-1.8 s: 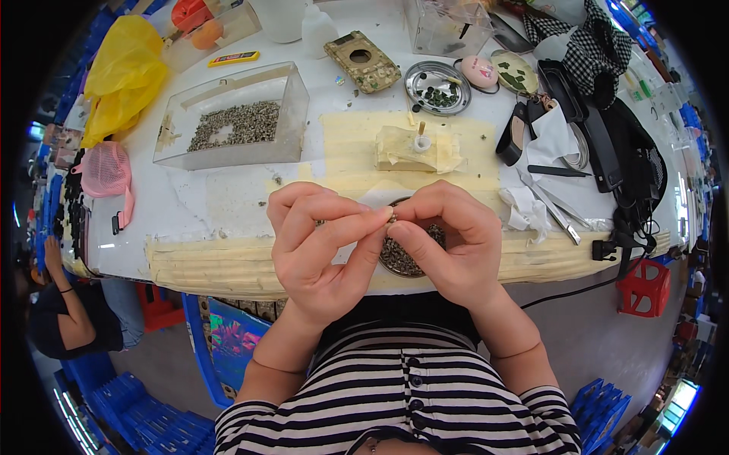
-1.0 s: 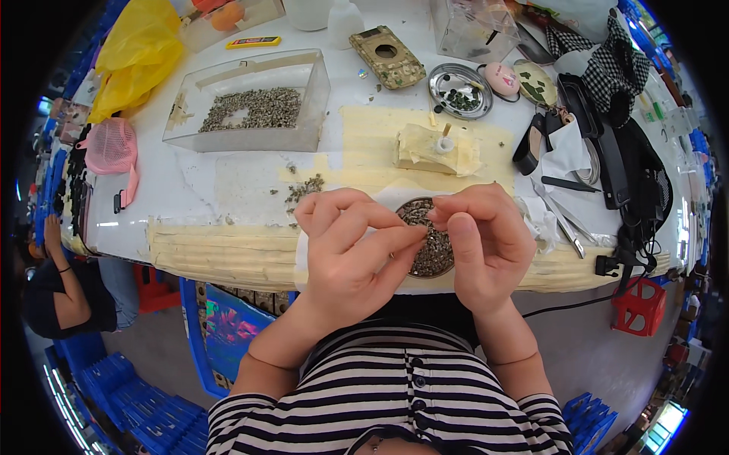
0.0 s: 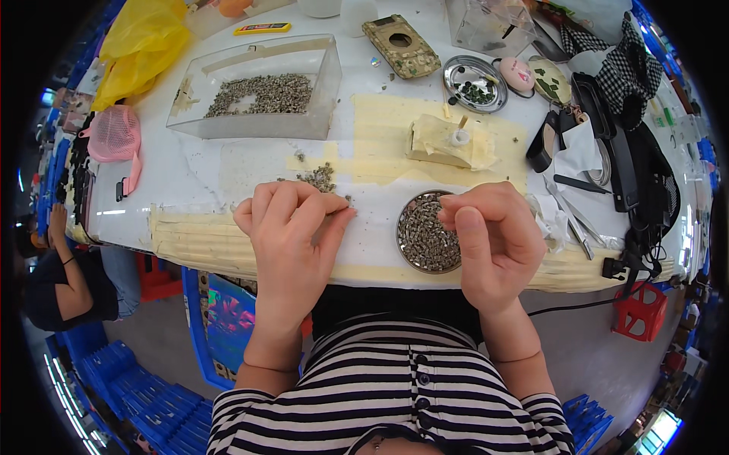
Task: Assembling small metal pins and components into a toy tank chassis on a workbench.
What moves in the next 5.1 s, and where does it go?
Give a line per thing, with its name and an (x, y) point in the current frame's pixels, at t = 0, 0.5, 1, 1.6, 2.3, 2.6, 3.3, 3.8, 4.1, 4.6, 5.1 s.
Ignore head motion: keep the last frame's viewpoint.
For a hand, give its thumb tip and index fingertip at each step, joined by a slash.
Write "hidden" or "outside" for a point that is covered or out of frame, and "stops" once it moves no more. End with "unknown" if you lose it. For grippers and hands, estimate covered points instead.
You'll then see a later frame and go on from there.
thin glue applicator with tan handle: (462, 123) (462, 123) (462, 123) (462, 123) (462, 123) (462, 123) (462, 123) (462, 123) (462, 123) (482, 130) (472, 175)
tiny olive metal component: hidden hidden (397, 229) (407, 216) (410, 220) (412, 222) (413, 224) (420, 223) (419, 207) (409, 193) (416, 198)
left hand: (346, 214)/(339, 209) (337, 208)/(332, 205) (389, 237)/(373, 199) (396, 227)/(394, 211) (401, 221)/(395, 214) (405, 222)/(399, 215) (406, 227)/(403, 218) (408, 230)/(417, 211) (407, 212)/(411, 196) (400, 201)/(398, 184) (407, 211)/(405, 189)
right hand: (448, 211)/(449, 206) (443, 212)/(442, 206) (404, 230)/(398, 215) (418, 218)/(417, 209) (415, 229)/(422, 219) (417, 221)/(421, 213) (419, 224)/(422, 219) (419, 222)/(425, 218) (483, 152)/(494, 144) (493, 134)/(508, 127) (483, 169)/(472, 163)

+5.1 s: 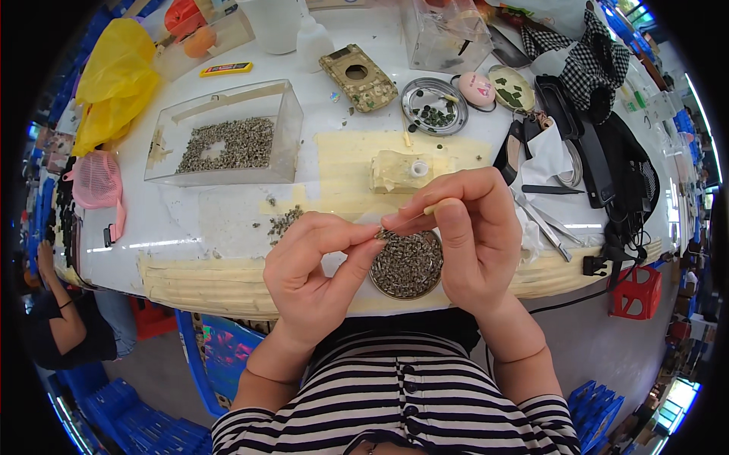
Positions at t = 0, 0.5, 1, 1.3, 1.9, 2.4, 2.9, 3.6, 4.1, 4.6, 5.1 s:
thin glue applicator with tan handle: (429, 210) (426, 212) (435, 209) (445, 169) (430, 174) stops
tiny olive metal component: (382, 233) (383, 234) (384, 234) (377, 237) (382, 245) (376, 238) (388, 244) (398, 254) (395, 246) (402, 255) (389, 244)
left hand: (375, 245)/(370, 227) (375, 243)/(372, 227) (374, 245)/(371, 227) (372, 245)/(368, 229) (377, 252)/(374, 237) (370, 246)/(367, 228) (380, 248)/(380, 236) (388, 264)/(390, 248) (386, 247)/(390, 235) (390, 263)/(396, 247) (379, 246)/(383, 237)
right hand: (439, 203)/(430, 197) (434, 207)/(426, 200) (449, 200)/(437, 192) (445, 168)/(459, 167) (379, 250)/(382, 241) (384, 257)/(383, 233) (386, 255)/(398, 240) (398, 248)/(396, 250) (392, 259)/(401, 244) (392, 263)/(393, 250) (390, 257)/(398, 240)

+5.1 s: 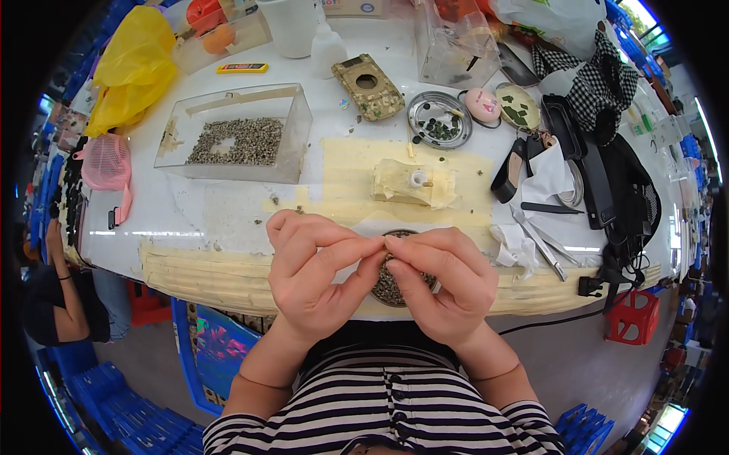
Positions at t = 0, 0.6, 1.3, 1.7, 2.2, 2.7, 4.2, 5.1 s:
thin glue applicator with tan handle: (427, 183) (427, 183) (427, 183) (427, 183) (427, 183) (427, 183) (432, 231) (437, 176)
right hand: (385, 261)/(393, 245) (390, 253)/(398, 247) (398, 252)/(396, 239) (401, 259)/(404, 246) (388, 262)/(391, 247) (442, 206)/(450, 195) (429, 222)/(441, 222) (452, 172)/(462, 172)

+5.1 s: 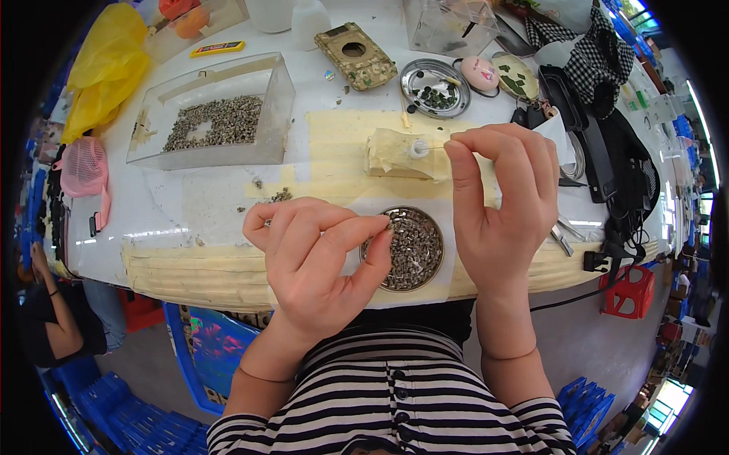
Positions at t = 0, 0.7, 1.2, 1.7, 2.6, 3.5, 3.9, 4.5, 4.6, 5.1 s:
thin glue applicator with tan handle: (440, 148) (435, 144) (435, 144) (435, 144) (435, 144) (428, 141) (460, 198) (435, 209) (435, 208) (457, 155)
left hand: (369, 234)/(375, 224) (375, 240)/(380, 225) (380, 248)/(389, 229) (377, 236)/(379, 223) (381, 238)/(383, 225) (372, 235)/(373, 221) stops
right hand: (456, 143)/(468, 142) (391, 241)/(402, 222) (387, 252)/(390, 229) (392, 248)/(396, 219) (396, 238)/(397, 222) (437, 150)/(445, 136) (449, 188)/(467, 184) (430, 197)/(444, 202) (429, 197)/(443, 202) (460, 151)/(479, 151)

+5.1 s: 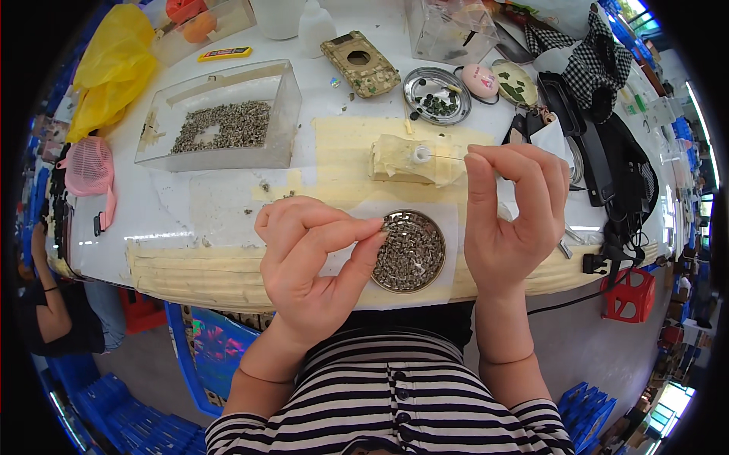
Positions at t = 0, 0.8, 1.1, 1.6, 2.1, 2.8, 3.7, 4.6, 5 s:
thin glue applicator with tan handle: (457, 159) (431, 158) stops
tiny olive metal component: (385, 227) (391, 241) (380, 234) (390, 237) stops
left hand: (375, 238)/(373, 224) (380, 251)/(383, 237) (370, 241)/(370, 228) (377, 247)/(381, 232) (378, 247)/(380, 235) (374, 241)/(375, 230) (379, 244)/(381, 234) stops
right hand: (459, 156)/(477, 156) (388, 243)/(403, 233) (384, 252)/(387, 229) (390, 249)/(400, 234) (386, 248)/(391, 232) (408, 247)/(402, 240) (394, 242)/(387, 227) (390, 243)/(392, 240) (388, 245)/(405, 239)

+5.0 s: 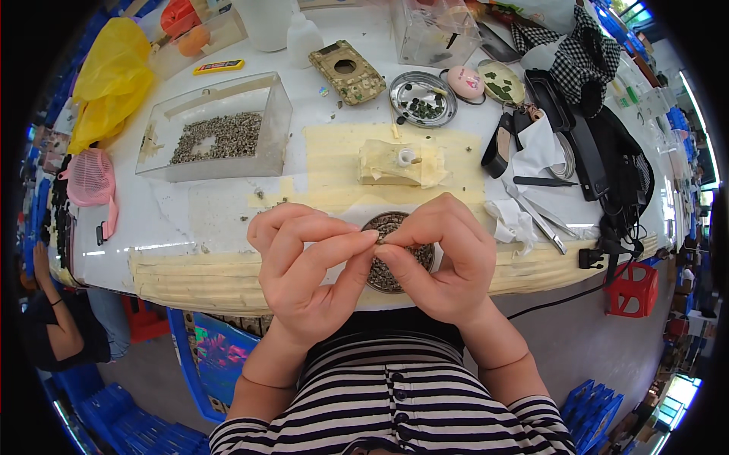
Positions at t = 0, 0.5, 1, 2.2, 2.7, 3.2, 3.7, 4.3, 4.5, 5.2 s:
tiny olive metal component: (377, 241) (383, 247) (378, 241) (369, 248) (356, 242) (362, 251) (360, 249) (365, 253) (366, 247) (374, 248)
left hand: (371, 249)/(371, 234) (375, 254)/(375, 240) (370, 245)/(372, 235) (367, 249)/(362, 241) (358, 238)/(356, 233) (362, 249)/(351, 243) (364, 244)/(357, 238) (367, 249)/(357, 244) (364, 244)/(360, 239) (370, 248)/(366, 240)

